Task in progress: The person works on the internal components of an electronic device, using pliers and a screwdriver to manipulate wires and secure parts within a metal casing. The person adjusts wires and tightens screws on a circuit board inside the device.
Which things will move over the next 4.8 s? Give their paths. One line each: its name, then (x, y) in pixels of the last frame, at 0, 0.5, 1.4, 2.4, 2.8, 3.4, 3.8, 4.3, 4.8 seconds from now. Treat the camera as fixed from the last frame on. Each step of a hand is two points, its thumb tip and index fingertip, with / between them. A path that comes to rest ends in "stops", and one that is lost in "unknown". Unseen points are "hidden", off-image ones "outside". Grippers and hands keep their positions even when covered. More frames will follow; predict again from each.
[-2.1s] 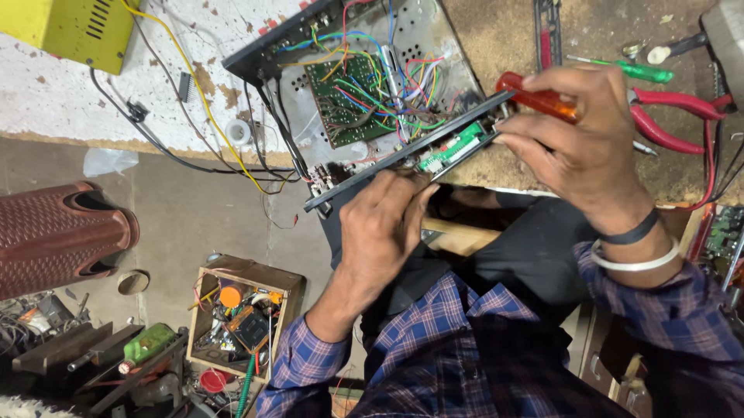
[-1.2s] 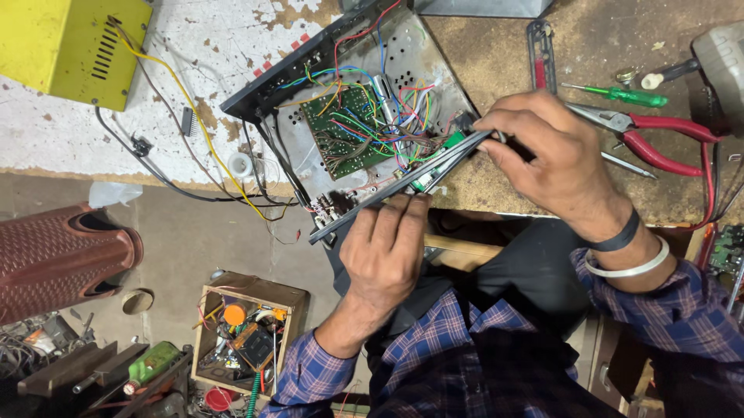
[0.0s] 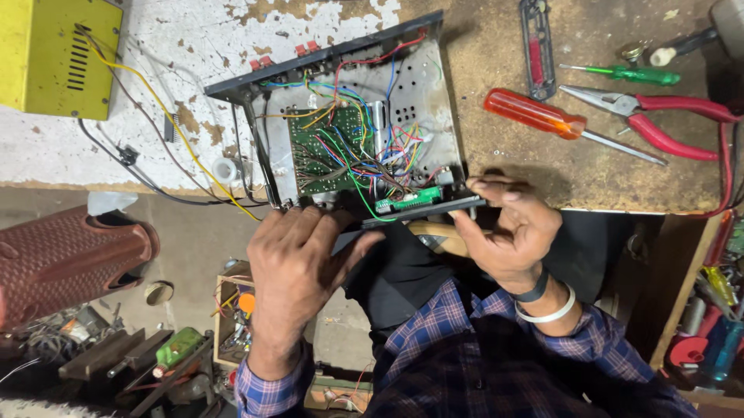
open metal amplifier chassis with circuit boards and wires: (349, 137) (342, 126) (343, 168) (341, 174) stops
left hand: (375, 235)/(342, 224) (504, 121)/(494, 127) (427, 221)/(433, 211) (426, 215)/(426, 223) (419, 215)/(423, 220) (429, 228)/(426, 230) (429, 228)/(432, 223) (434, 223)/(428, 208) (427, 222)/(429, 209)
right hand: (455, 214)/(510, 200) (431, 222)/(458, 218) (430, 243)/(458, 249) (432, 239)/(459, 245) (435, 242)/(462, 246) (434, 239)/(465, 251) (439, 238)/(469, 243) stops

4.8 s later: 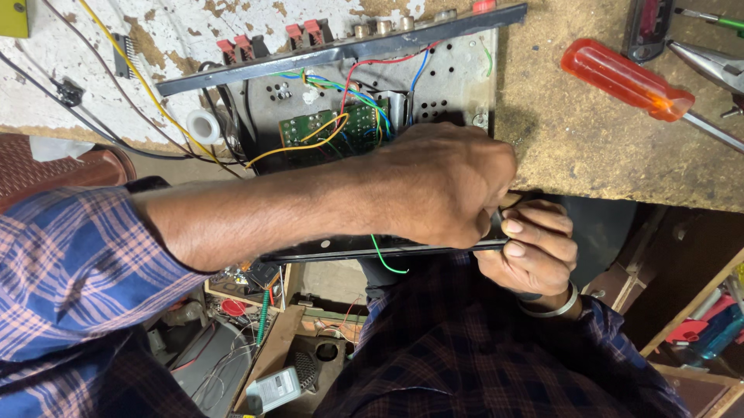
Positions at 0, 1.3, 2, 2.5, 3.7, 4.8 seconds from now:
open metal amplifier chassis with circuit boards and wires: (366, 139) (372, 134) (373, 111) (398, 162) (403, 130) (418, 118)
left hand: (473, 222)/(477, 205) (474, 219)/(475, 213) (470, 179)/(488, 170) (395, 267)/(388, 246) (305, 240)/(283, 189) (319, 266)/(305, 204)
right hand: (479, 222)/(515, 245) (477, 224)/(520, 243) (479, 220)/(517, 241) (514, 247)/(544, 261) (529, 217)/(557, 202) (526, 208)/(566, 184)

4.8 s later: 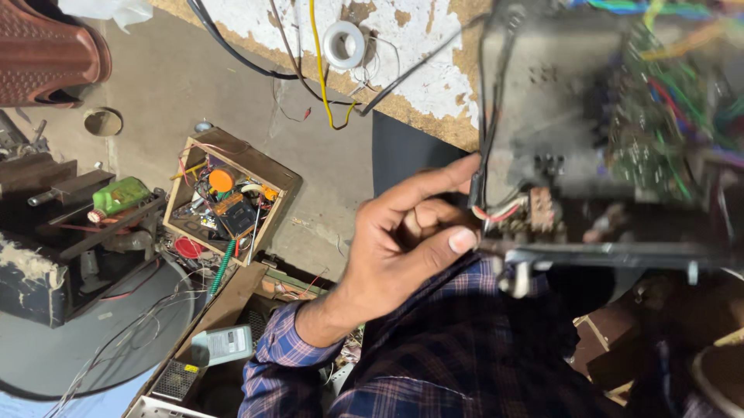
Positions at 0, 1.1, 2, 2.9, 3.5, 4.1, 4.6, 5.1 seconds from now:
open metal amplifier chassis with circuit boards and wires: (645, 122) (632, 143) (625, 143) (586, 168) (608, 144) (611, 144) (605, 148) (629, 108)
left hand: (464, 243)/(466, 167) (461, 197)/(454, 160) (454, 162)/(452, 137) unknown
right hand: (673, 255)/(737, 247) (688, 250)/outside (704, 271)/outside (701, 258)/outside (699, 255)/outside (693, 252)/outside (699, 254)/outside (705, 252)/outside

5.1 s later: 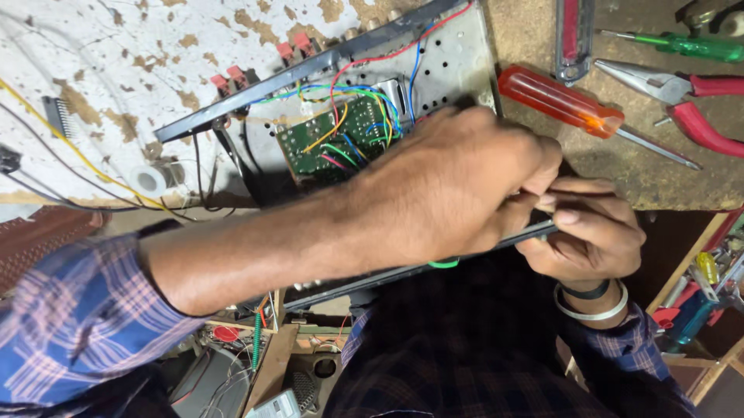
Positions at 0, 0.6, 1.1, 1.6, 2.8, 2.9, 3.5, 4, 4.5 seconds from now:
open metal amplifier chassis with circuit boards and wires: (366, 145) (358, 157) (361, 176) (364, 169) stops
left hand: (528, 210)/(531, 199) (502, 201)/(506, 197) (519, 226)/(507, 226) (511, 232)/(509, 203) (492, 205)/(512, 181) (498, 196)/(515, 179) (504, 203)/(518, 184) (510, 212)/(520, 177) (507, 224)/(528, 169)
right hand: (517, 209)/(568, 210) (515, 265)/(576, 236) (585, 262)/(574, 241) (516, 268)/(579, 239) (542, 250)/(587, 231) (538, 250)/(590, 231) (536, 253)/(591, 234) (553, 245)/(593, 227) (544, 241)/(586, 226)

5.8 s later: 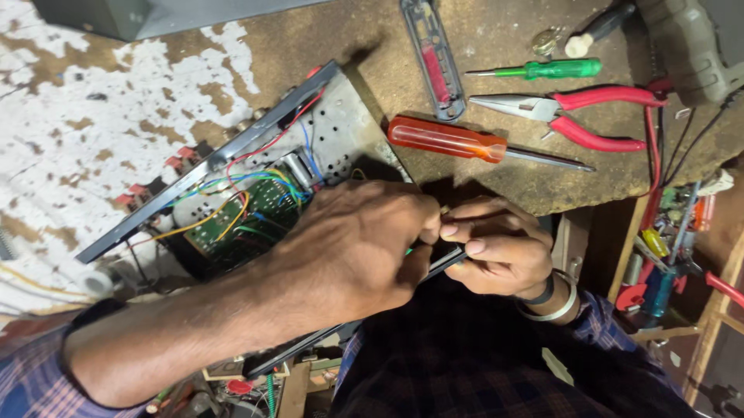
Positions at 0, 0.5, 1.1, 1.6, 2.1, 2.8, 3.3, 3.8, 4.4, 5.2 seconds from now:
open metal amplifier chassis with circuit boards and wires: (279, 215) (328, 185) (356, 176) (358, 181) (345, 189) (312, 230) (283, 240) (302, 250) (305, 253) (290, 238)
left hand: (405, 272)/(412, 246) (416, 264)/(411, 239) (63, 275)/(46, 281) (110, 317)/(71, 314) (151, 280)/(153, 266) (189, 355)/(171, 345) (425, 256)/(419, 253) (416, 256)/(414, 252) (414, 260)/(408, 265) (410, 254)/(412, 248)
right hand: (438, 260)/(471, 240) (459, 224)/(492, 211) (476, 217)/(510, 195) (471, 217)/(501, 201) (459, 224)/(497, 205) (452, 239)/(484, 242) (454, 290)/(484, 267) (491, 295)/(495, 277) (519, 288)/(509, 282) (465, 293)/(488, 268)

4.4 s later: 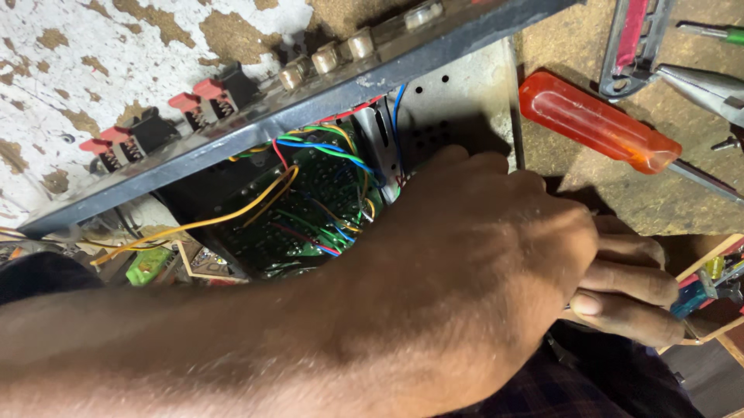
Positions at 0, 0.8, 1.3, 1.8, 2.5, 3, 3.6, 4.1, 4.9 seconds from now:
open metal amplifier chassis with circuit boards and wires: (343, 215) (338, 205) (355, 193) (490, 234) outside (656, 287) (584, 273) (673, 286) (693, 292)
left hand: (520, 284)/(507, 286) (509, 270)/(514, 262) (535, 277)/(519, 248) (505, 251)/(538, 208) (701, 313)/(722, 302) (709, 305)/(700, 304) (708, 257)/(719, 259) (647, 298)/(642, 298) (645, 288)/(635, 283)
right hand: (584, 299)/(579, 294) (549, 316)/(592, 297) (520, 268)/(575, 271) (571, 286)/(615, 284) (624, 249)/(732, 230) (601, 230)/outside (546, 211)/(703, 175) (607, 249)/outside (602, 285)/(741, 273)

